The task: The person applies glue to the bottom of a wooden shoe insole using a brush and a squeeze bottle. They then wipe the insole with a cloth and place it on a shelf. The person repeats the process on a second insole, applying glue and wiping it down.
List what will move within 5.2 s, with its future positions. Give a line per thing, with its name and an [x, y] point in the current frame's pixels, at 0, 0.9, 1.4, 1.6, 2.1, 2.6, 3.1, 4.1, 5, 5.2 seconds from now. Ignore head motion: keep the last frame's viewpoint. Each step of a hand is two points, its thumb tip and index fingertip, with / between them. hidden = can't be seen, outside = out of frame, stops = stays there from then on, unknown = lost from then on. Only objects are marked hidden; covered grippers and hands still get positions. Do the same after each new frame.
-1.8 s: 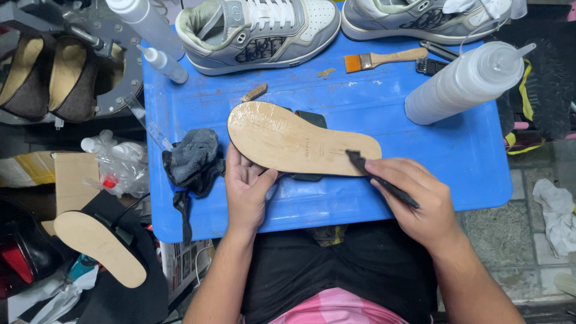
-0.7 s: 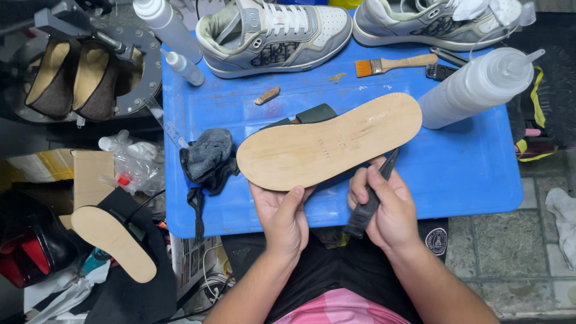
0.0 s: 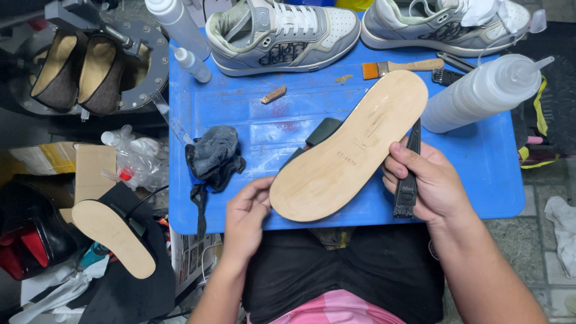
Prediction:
dark green slide sandal with tan sole: [351, 151] [334, 169] [333, 165] [334, 167] [333, 168] [334, 170] [335, 171] hidden [334, 170] [333, 170]
black glue brush: [410, 171] [424, 167] [433, 165] [432, 142] [452, 119] [456, 103] [458, 101] hidden [441, 156] [414, 162]
large white squeeze bottle: [479, 95] [479, 95] [479, 95] [479, 95] [469, 69] [423, 72] [418, 74] [452, 82] [450, 119] [431, 121]
left hand: [268, 200]/[276, 178] [312, 151]/[327, 134] [312, 148]/[326, 129] [311, 150]/[324, 131] [312, 153]/[329, 131] stops
right hand: [399, 144]/[399, 155] [427, 132]/[398, 134] [519, 139]/[439, 115] [509, 119]/[424, 92] [522, 89]/[458, 75] [405, 99]/[442, 39] [402, 98]/[437, 38] [429, 105]/[475, 48] [472, 128]/[432, 107] [483, 120]/[432, 109]

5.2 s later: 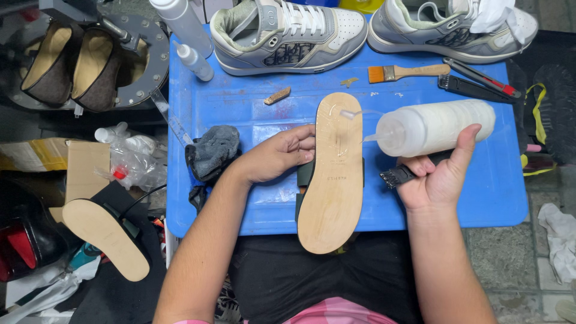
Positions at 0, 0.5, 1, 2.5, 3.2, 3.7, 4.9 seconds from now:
dark green slide sandal with tan sole: [336, 174] [328, 184] [324, 184] [324, 188] [324, 189] [324, 188] [328, 175]
black glue brush: [416, 167] [447, 167] [413, 198] [368, 75] [377, 72] [382, 71] [391, 93]
large white squeeze bottle: [435, 127] [474, 116] [481, 110] stops
left hand: [315, 157]/[335, 134] [310, 165]/[327, 116] [315, 164]/[331, 119] [314, 167]/[334, 123] [314, 168]/[333, 124] [314, 168]/[333, 125] [306, 161]/[313, 114]
right hand: [484, 128]/[434, 117] [485, 121]/[433, 111] [441, 169]/[416, 169] [363, 88]/[371, 71] [367, 89]/[375, 69] [368, 86]/[380, 70] [379, 94]/[398, 83]

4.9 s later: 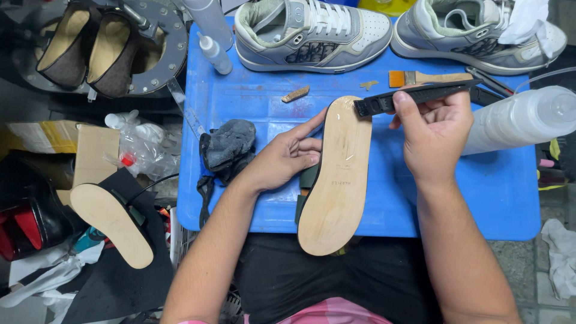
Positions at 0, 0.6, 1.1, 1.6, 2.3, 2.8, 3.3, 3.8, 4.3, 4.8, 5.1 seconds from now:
black glue brush: [414, 95] [413, 78] [424, 81] [409, 102] [402, 127] [402, 130] [404, 147] [418, 143] [412, 164] [423, 160] [410, 155]
left hand: [320, 161]/[329, 112] [317, 162]/[324, 111] [313, 162]/[317, 112] [311, 162]/[308, 112] [312, 161]/[307, 111] [312, 161]/[307, 111] [311, 160]/[304, 110] stops
right hand: [402, 95]/[422, 85] [403, 74]/[420, 65] [414, 75]/[433, 68] [394, 99]/[412, 97] [389, 124]/[408, 126] [390, 126]/[407, 128] [392, 143]/[407, 148] [404, 137]/[418, 143] [399, 157]/[411, 164] [411, 156]/[427, 162] [395, 153]/[409, 157]

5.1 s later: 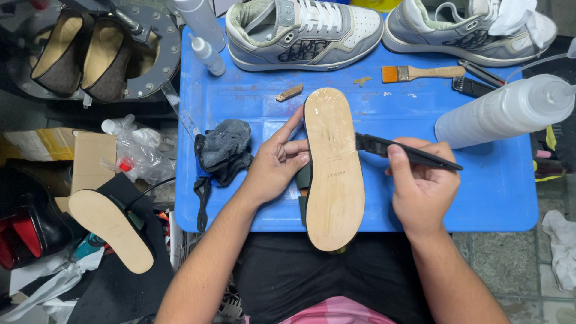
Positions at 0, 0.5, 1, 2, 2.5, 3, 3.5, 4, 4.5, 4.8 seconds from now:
dark green slide sandal with tan sole: [334, 169] [330, 150] [330, 150] [332, 147] [330, 151] [331, 153] [326, 159] [324, 173] stops
black glue brush: [408, 153] [391, 150] [392, 151] [471, 208] [457, 179] [454, 166] [465, 157] [414, 205] [360, 111] [353, 122]
large white squeeze bottle: [503, 113] [503, 113] [503, 113] [503, 113] [503, 113] [490, 116] [503, 103] [491, 102] stops
left hand: [309, 158]/[301, 107] [303, 149]/[286, 104] [303, 149]/[288, 104] [302, 153]/[290, 107] [300, 153]/[297, 109] [301, 157]/[295, 111] [295, 159]/[293, 109] [294, 167]/[302, 112] stops
right hand: [393, 151]/[407, 155] [382, 150]/[393, 152] [382, 149]/[395, 150] [497, 186]/[485, 189] outside/[462, 111] [541, 122]/[486, 111] [526, 106]/[451, 106] [434, 152]/[421, 159] [358, 120]/[354, 103] [363, 128]/[348, 120]

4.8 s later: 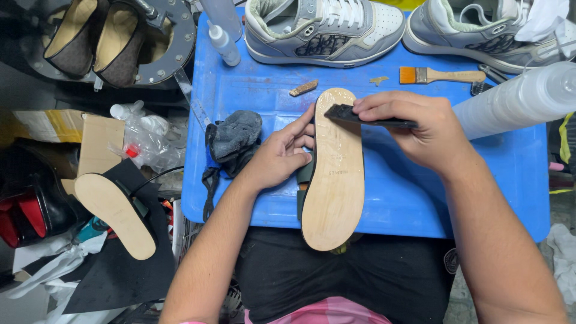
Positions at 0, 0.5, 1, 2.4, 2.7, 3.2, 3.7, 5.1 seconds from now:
dark green slide sandal with tan sole: [336, 169] [337, 169] [335, 165] [333, 140] stops
black glue brush: [371, 117] [387, 115] [467, 151] [505, 164] [496, 153] [495, 128] [490, 126] hidden
large white squeeze bottle: [517, 102] [517, 102] [517, 102] [535, 117] [526, 108] [471, 95] [463, 92] [496, 183]
left hand: [310, 161]/[317, 104] [310, 162]/[318, 105] [309, 157]/[312, 99] [309, 145]/[300, 97] stops
right hand: [380, 124]/[366, 114] [387, 123]/[375, 115] [465, 163]/[475, 149] outside/[526, 117] [542, 136]/[533, 79] [445, 125]/[467, 72] [434, 121]/[461, 70] [462, 206]/[490, 152]

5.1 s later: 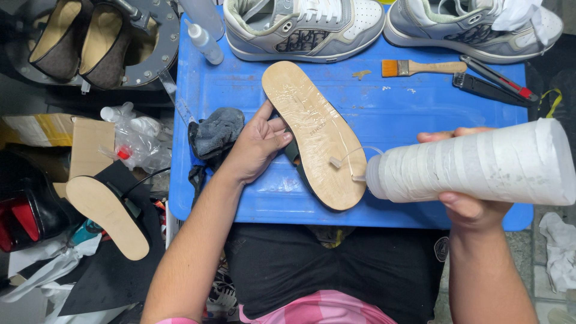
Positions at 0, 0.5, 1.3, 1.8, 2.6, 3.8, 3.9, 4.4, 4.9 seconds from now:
black glue brush: hidden hidden [402, 169] [435, 147] [417, 134] [386, 131] [384, 127] [406, 133] [387, 141]
large white squeeze bottle: [470, 167] [442, 174] [418, 112] [480, 80] stops
right hand: [440, 192]/[466, 137] [418, 200]/[437, 146] [471, 105]/[418, 104] [490, 99]/[443, 87] [409, 136]/[413, 129] [385, 124]/[386, 118] [378, 122]/[381, 116] [402, 127]/[404, 121] [385, 137]/[388, 130]

